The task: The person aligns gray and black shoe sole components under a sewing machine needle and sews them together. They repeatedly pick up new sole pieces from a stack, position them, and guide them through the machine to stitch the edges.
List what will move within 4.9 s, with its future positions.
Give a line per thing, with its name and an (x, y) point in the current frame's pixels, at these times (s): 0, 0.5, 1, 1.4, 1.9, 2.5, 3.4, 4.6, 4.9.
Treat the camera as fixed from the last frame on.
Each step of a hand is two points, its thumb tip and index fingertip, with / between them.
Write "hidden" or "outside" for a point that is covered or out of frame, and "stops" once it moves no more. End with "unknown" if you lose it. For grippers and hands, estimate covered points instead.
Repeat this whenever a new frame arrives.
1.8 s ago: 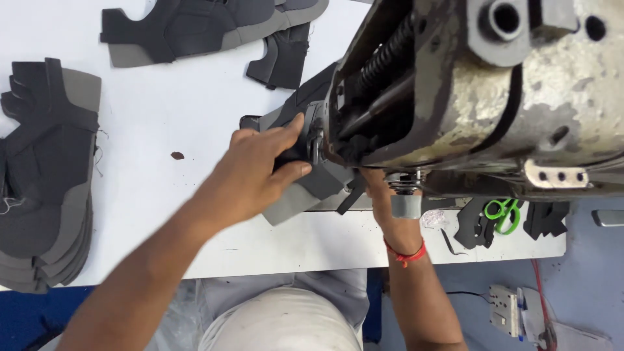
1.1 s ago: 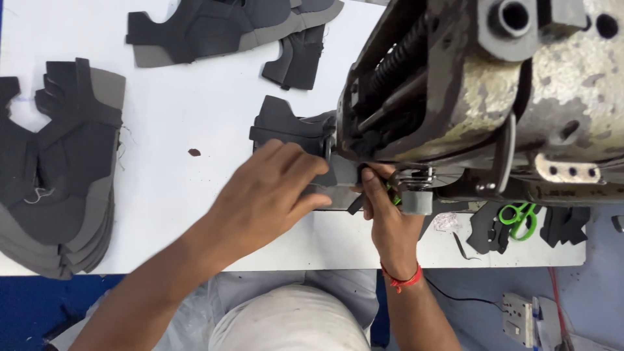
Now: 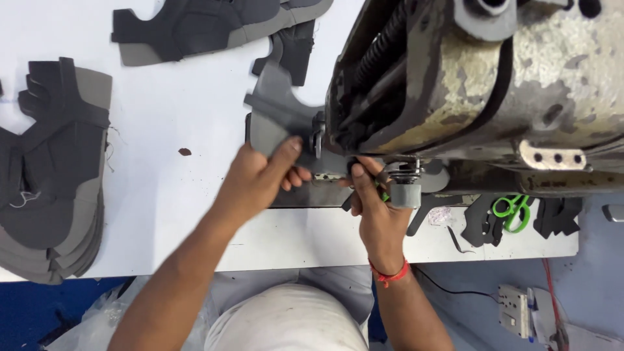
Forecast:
gray and black shoe upper: (297, 125) (283, 116) (273, 120) (289, 116) stops
gray and black shoe upper: (51, 171) (51, 171) (51, 171) (51, 171) (51, 171) (40, 179) (193, 264) (312, 260) (313, 262)
black Y-shaped trim piece: hidden hidden hidden (321, 228) (278, 260) (291, 268) hidden (314, 234) (311, 234)
green-handled thread snips: (383, 193) (365, 226) (355, 241) (348, 254) (338, 270) (344, 264) (319, 286) (364, 278) (354, 281)
left hand: (297, 142)/(304, 161) (292, 143)/(298, 152) (280, 158)/(291, 187) (311, 222)/(329, 214) (277, 257)/(274, 263) (24, 197)/outside (83, 333)/(84, 292) (309, 270)/(297, 232) (310, 272)/(297, 230)
right hand: (359, 171)/(357, 158) (347, 215)/(344, 202) (398, 159)/(396, 146) (340, 254)/(327, 240) (310, 269)/(307, 260) (325, 267)/(316, 259) (301, 295)/(314, 280) (337, 264)/(339, 245) (330, 265)/(332, 247)

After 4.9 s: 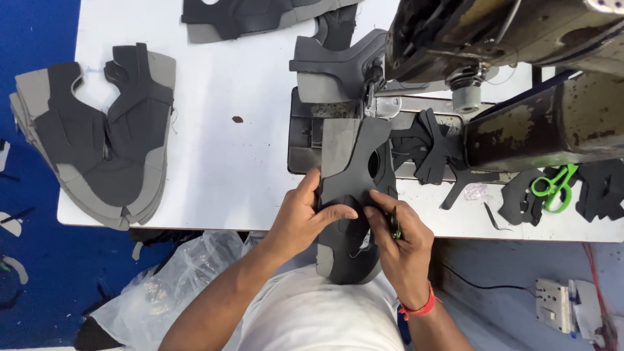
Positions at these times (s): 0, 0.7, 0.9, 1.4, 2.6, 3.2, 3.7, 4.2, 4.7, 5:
gray and black shoe upper: (353, 214) (345, 212) (344, 214) (346, 212) (350, 215) (345, 215) (340, 215) (358, 217) (382, 232) (382, 231)
black Y-shaped trim piece: (355, 181) (333, 180) (331, 175) (336, 179) (318, 178) (318, 178) (326, 183) (344, 187) (387, 203) (383, 198)
green-handled thread snips: (395, 226) (404, 218) (404, 218) (401, 215) (472, 233) (399, 215) (387, 213) (409, 225) (439, 250) (436, 248)
left hand: (354, 213)/(340, 179) (323, 189)/(321, 186) (322, 186)/(320, 186) (325, 188)/(323, 188) (327, 195)/(320, 183) (328, 198)/(320, 181) (332, 201)/(324, 180) (347, 207)/(341, 185) (383, 196)/(384, 175) (375, 188)/(366, 184)
right hand: (371, 212)/(374, 194) (380, 213)/(371, 199) (381, 214)/(371, 198) (368, 214)/(367, 200) (454, 215)/(434, 211) (374, 211)/(361, 202) (358, 210)/(352, 212) (377, 220)/(378, 215) (406, 237)/(410, 231) (402, 238)/(406, 231)

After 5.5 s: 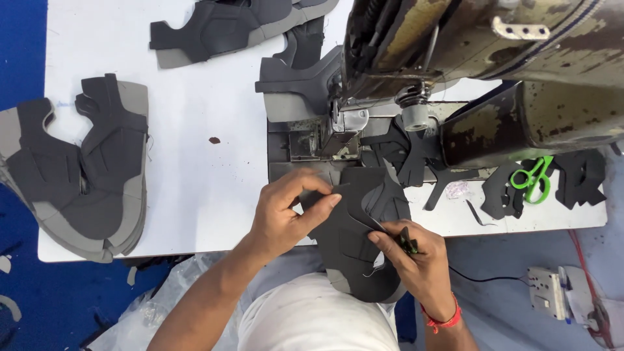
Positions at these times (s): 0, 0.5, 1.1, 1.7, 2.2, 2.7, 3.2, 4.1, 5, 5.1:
gray and black shoe upper: (359, 234) (351, 226) (344, 201) (337, 186) (338, 186) (340, 184) (331, 159) (308, 161) (297, 154) (295, 149)
black Y-shaped trim piece: (351, 205) (344, 196) (336, 180) (335, 170) (334, 161) (335, 148) (338, 129) (336, 128) (333, 123) (335, 121)
green-handled thread snips: (408, 242) (403, 235) (396, 228) (395, 215) (395, 205) (398, 188) (392, 163) (378, 159) (366, 163) (365, 159)
left hand: (336, 200)/(326, 194) (335, 182)/(325, 163) (329, 155)/(323, 156) (328, 134)/(322, 137) (328, 138)/(308, 102) (318, 152)/(303, 112) (320, 114)/(303, 76) (333, 143)/(316, 106) (326, 142)/(315, 97) (326, 137)/(317, 92)
right hand: (374, 237)/(377, 231) (371, 232)/(375, 226) (365, 222)/(370, 217) (363, 210)/(367, 208) (362, 201)/(363, 201) (363, 186)/(365, 185) (359, 161)/(359, 166) (355, 155)/(346, 166) (336, 158)/(332, 177) (336, 151)/(332, 170)

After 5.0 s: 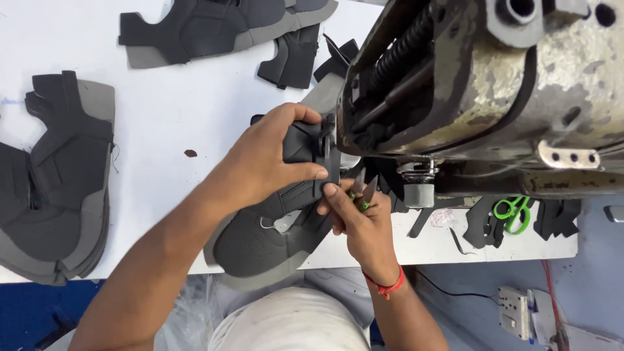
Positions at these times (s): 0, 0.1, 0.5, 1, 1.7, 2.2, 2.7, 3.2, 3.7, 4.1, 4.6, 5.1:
gray and black shoe upper: (335, 59) (335, 59) (335, 59) (335, 59) (335, 59) (335, 59) (292, 112) (136, 158) (51, 208) (204, 23) hidden hidden
gray and black shoe upper: (291, 193) (289, 188) (291, 169) (326, 184) (323, 180) (332, 195) (332, 195) (332, 195) (332, 195) (332, 195) (343, 198) (335, 186)
black Y-shaped trim piece: (330, 151) (332, 150) (320, 107) (278, 107) (291, 97) (259, 140) (259, 140) (259, 140) (259, 140) (259, 140) (312, 208) (316, 203)
green-handled thread snips: (363, 194) (362, 190) (361, 183) (437, 242) (389, 268) (497, 250) (503, 289) (382, 263) (235, 211) (288, 314) (400, 213) (396, 196)
gray and black stitched shoe upper: (205, 31) (205, 31) (205, 31) (205, 31) (205, 31) (205, 31) (205, 31) outside hidden hidden hidden hidden
dark stitched shoe upper: (291, 60) (291, 60) (291, 60) (291, 60) (291, 60) (291, 60) (291, 60) (87, 45) hidden hidden hidden hidden
left hand: (322, 173)/(310, 120) (322, 168)/(313, 115) (317, 150)/(328, 110) (309, 155)/(299, 124) (309, 151)/(306, 122) (205, 162)/(221, 163) (307, 88)/(292, 104) (155, 141)/(94, 123) (98, 164)/(22, 112) (226, 75)/(192, 34) (319, 225)/(308, 173) (313, 219)/(304, 174)
right hand: (331, 187)/(325, 207) (331, 179)/(325, 199) (336, 166)/(325, 182) (417, 226)/(415, 209) (358, 245)/(366, 227) (489, 226)/(477, 210) (561, 320)/(482, 249) (360, 267)/(378, 239) (206, 208)/(240, 204) (263, 329)/(271, 298) (372, 203)/(388, 165) (365, 188)/(370, 164)

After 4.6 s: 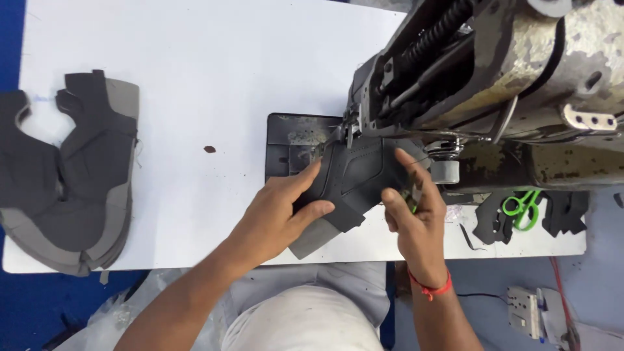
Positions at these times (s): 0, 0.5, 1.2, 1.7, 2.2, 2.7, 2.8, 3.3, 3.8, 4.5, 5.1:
gray and black shoe upper: (359, 175) (350, 169) (336, 144) (336, 144) (339, 136) (322, 131) (323, 128) (318, 101) (297, 105) (298, 113) (298, 113)
black Y-shaped trim piece: (327, 195) (329, 191) (330, 153) (329, 143) (307, 106) (319, 120) (319, 118) (318, 96) (302, 104) stops
black Y-shaped trim piece: hidden hidden hidden hidden hidden hidden hidden hidden hidden (403, 148) (366, 247)
green-handled thread snips: (411, 199) (408, 183) (407, 179) (406, 176) (405, 175) (402, 175) (402, 176) (396, 171) (420, 188) (416, 219) (412, 252)
left hand: (334, 207)/(323, 160) (327, 205)/(318, 163) (328, 148)/(318, 109) (329, 129)/(352, 104) (335, 147)/(324, 143) (307, 131)/(318, 172) (317, 129)/(323, 147) (320, 111)/(324, 129) (312, 125)/(317, 142) (297, 238)/(294, 237) (336, 255)/(340, 229)
right hand: (385, 190)/(400, 154) (378, 176)/(382, 154) (382, 138)/(385, 153) (382, 158)/(383, 147) (381, 159)/(381, 144) (380, 158)/(379, 142) (378, 158)/(378, 142) (378, 150)/(378, 134) (408, 180)/(410, 176) (411, 166)/(414, 149) (380, 242)/(383, 241)

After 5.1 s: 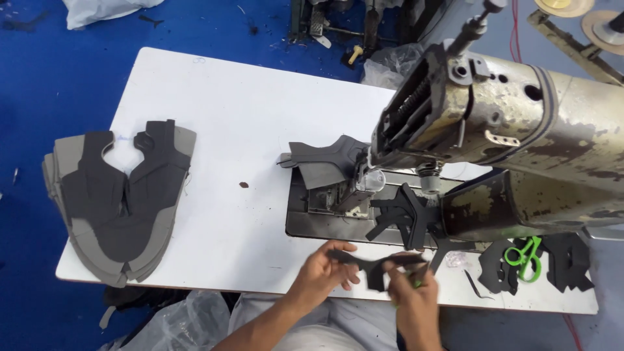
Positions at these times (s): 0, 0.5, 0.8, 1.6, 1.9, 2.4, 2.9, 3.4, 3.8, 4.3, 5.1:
gray and black shoe upper: (125, 200) (125, 200) (132, 193) (201, 234) (336, 253) (349, 257) (351, 256) (342, 260) (347, 260) (348, 260) (335, 260)
black Y-shaped trim piece: (376, 268) (358, 289) (347, 286) (386, 287) (445, 282) (355, 247) (353, 240) (345, 236) (350, 239) (349, 238) (329, 229)
green-handled thread snips: (416, 278) (394, 274) (389, 282) (426, 281) (487, 293) (408, 294) (391, 271) (390, 264) (391, 272) stops
left hand: (350, 270)/(355, 249) (214, 220)/(211, 214) (124, 204)/(75, 204) (141, 256)/(147, 238) (295, 263)/(299, 243) (339, 260)/(342, 239) (352, 271)/(343, 242) (337, 251)/(337, 238) (341, 248)/(341, 236) (338, 250)/(341, 235) (329, 241)/(325, 230)
right hand: (389, 267)/(391, 268) (364, 275)/(372, 271) (366, 274)/(362, 272) (402, 270)/(402, 260) (470, 269)/(486, 254) (383, 281)/(382, 273) (369, 254)/(370, 254) (363, 255)/(373, 239) (364, 263)/(369, 252) (363, 263)/(361, 249) (374, 261)/(363, 254)

